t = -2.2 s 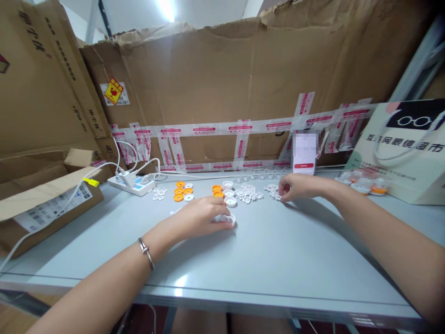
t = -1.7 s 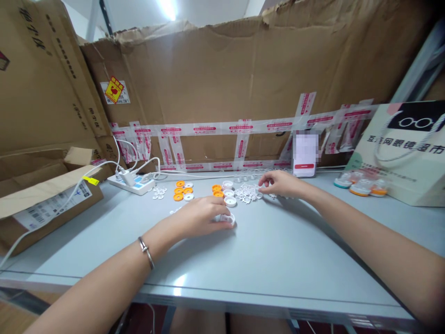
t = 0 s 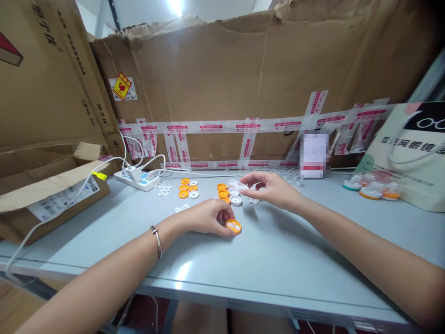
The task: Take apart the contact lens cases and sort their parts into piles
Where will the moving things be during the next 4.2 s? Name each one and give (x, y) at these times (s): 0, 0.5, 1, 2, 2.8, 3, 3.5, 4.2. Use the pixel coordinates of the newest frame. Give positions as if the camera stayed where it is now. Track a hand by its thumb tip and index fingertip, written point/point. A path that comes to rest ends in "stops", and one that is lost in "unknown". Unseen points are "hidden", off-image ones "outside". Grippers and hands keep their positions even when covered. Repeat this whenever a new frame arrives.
white round case cup: (240, 186) (225, 181) (222, 184) stops
left hand: (234, 234)/(234, 225) (234, 234)/(233, 225) (232, 229)/(230, 221) (229, 222)/(230, 226) (183, 209)/(184, 212) (188, 204)/(190, 208) (236, 227)/(240, 231) (238, 225)/(233, 226)
right hand: (239, 192)/(239, 187) (222, 185)/(220, 179) (226, 192)/(225, 190) (231, 234)/(229, 221) (237, 235)/(231, 223) (237, 234)/(230, 222) (238, 235)/(233, 225) (239, 231)/(238, 224)

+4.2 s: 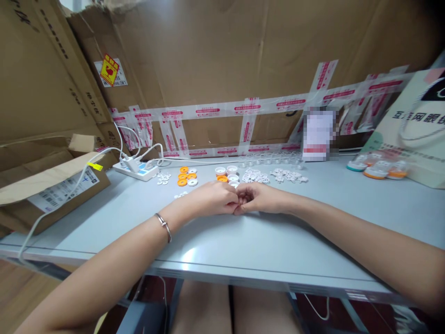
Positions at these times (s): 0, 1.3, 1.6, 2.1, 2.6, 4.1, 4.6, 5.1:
left hand: (236, 209)/(231, 210) (223, 199)/(221, 202) (231, 201)/(223, 202) (231, 202)/(224, 203) (233, 202)/(226, 203) (229, 196)/(228, 200) (157, 192)/(156, 194) (158, 189)/(158, 192)
right hand: (237, 215)/(235, 208) (233, 215)/(225, 205) (233, 214)/(227, 206) (233, 214)/(230, 208) (232, 213)/(231, 208) (232, 214)/(229, 206) (231, 214)/(227, 204) (232, 214)/(226, 203)

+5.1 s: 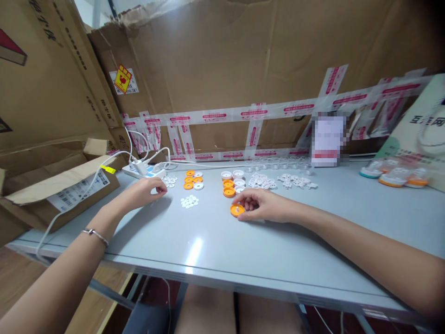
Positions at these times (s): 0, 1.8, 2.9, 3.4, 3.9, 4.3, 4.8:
orange case base: (237, 210) (229, 191) stops
orange case base: hidden hidden (356, 198) (259, 217) (249, 214) (246, 211) (237, 199)
white round case cup: hidden hidden (356, 192) (259, 211) (249, 210) (246, 207) (239, 195)
clear plastic case cover: hidden hidden (356, 182) (260, 200) (253, 200) (248, 197) (244, 186)
white lens basket holder: hidden hidden hidden (260, 202) (253, 202) (247, 199) (243, 188)
white gear wheel: hidden (237, 211) (206, 180) (163, 179) (164, 173) hidden hidden
left hand: (166, 192)/(165, 194) (222, 193)/(223, 195) (202, 180)/(203, 184) (160, 181)/(162, 183) (163, 174)/(164, 173) (234, 221)/(230, 200) (250, 202)/(241, 200)
right hand: (238, 219)/(233, 207) (305, 129)/(299, 133) (345, 185)/(351, 185) (256, 211)/(253, 205) (251, 215)/(245, 200) (242, 210)/(249, 200) (237, 195)/(246, 189)

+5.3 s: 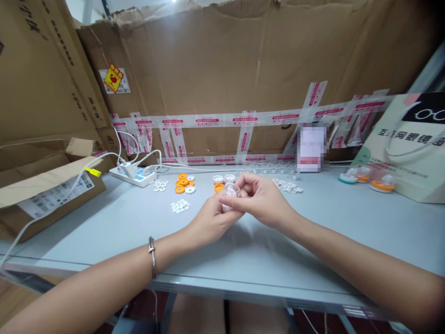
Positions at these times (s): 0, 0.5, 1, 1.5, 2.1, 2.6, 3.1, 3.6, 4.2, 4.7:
white round case cup: (228, 203) (226, 209) (225, 215) (229, 212) (230, 212) (228, 208) (224, 204) (232, 214) (227, 217) (226, 220)
clear plastic case cover: (232, 191) (238, 201) (233, 208) (262, 160) (286, 169) hidden hidden hidden hidden hidden
white lens basket holder: (231, 193) (236, 201) (233, 209) (231, 204) (231, 203) (230, 197) (228, 193) (249, 168) (238, 176) (227, 185)
left hand: (244, 204)/(244, 208) (246, 219)/(246, 211) (238, 231)/(223, 226) (245, 225)/(236, 222) (241, 226)/(235, 219) (243, 216)/(235, 213) (240, 207)/(240, 204) (248, 228)/(242, 222) (240, 231)/(239, 211) (227, 190)/(231, 185)
right hand: (221, 202)/(239, 196) (222, 214)/(234, 200) (226, 216)/(228, 210) (263, 160)/(260, 157) (278, 173)/(283, 167) (253, 168)/(256, 169) (225, 198)/(232, 205) (243, 170)/(245, 177) (235, 184)/(239, 179) (231, 189)/(229, 191)

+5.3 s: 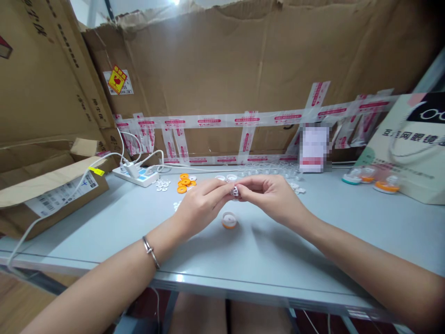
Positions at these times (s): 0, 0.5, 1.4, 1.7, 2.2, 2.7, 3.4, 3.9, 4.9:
white lens basket holder: (235, 191) (235, 192) (223, 179) (224, 181) (229, 181) (231, 183) (232, 194) (231, 193) (226, 185)
white lens basket lid: hidden hidden hidden hidden hidden hidden hidden (232, 194) (262, 189)
left hand: (233, 196)/(239, 188) (230, 196)/(237, 190) (225, 186)/(226, 179) (226, 187)/(228, 181) (229, 184)/(230, 184) (231, 194)/(235, 182) (232, 195)/(232, 195) (229, 196)/(232, 195) (228, 191)/(228, 182)
right hand: (235, 190)/(226, 186) (232, 192)/(228, 188) (263, 180)/(266, 181) (260, 183)/(262, 184) (239, 181)/(235, 181) (233, 185)/(230, 183) (231, 194)/(230, 195) (230, 194)/(231, 195) (262, 192)/(263, 191)

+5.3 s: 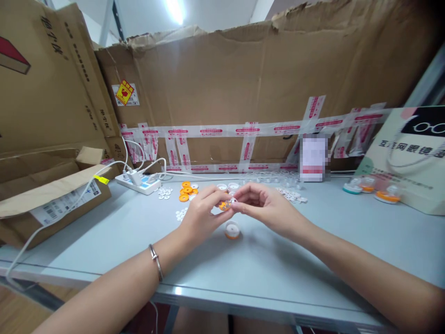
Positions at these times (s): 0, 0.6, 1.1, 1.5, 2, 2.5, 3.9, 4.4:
white round case cup: (232, 230) (232, 230) (232, 227) (233, 219) (245, 193) hidden hidden hidden
white lens basket holder: (232, 201) (287, 189) hidden hidden hidden hidden hidden hidden
tiny white gear: hidden hidden hidden hidden hidden hidden (190, 192) (183, 211)
left hand: (235, 207)/(235, 202) (234, 206)/(236, 203) (236, 242)/(229, 225) (233, 240)/(230, 230) (234, 239)/(233, 230) (232, 247)/(233, 222) (189, 196)/(190, 197) (182, 209)/(183, 213)
right hand: (231, 206)/(232, 202) (285, 191)/(287, 192) (233, 238)/(234, 221) (232, 223)/(233, 217) (236, 196)/(236, 187) (238, 225)/(237, 211) (235, 239)/(234, 229) (236, 238)/(232, 228)

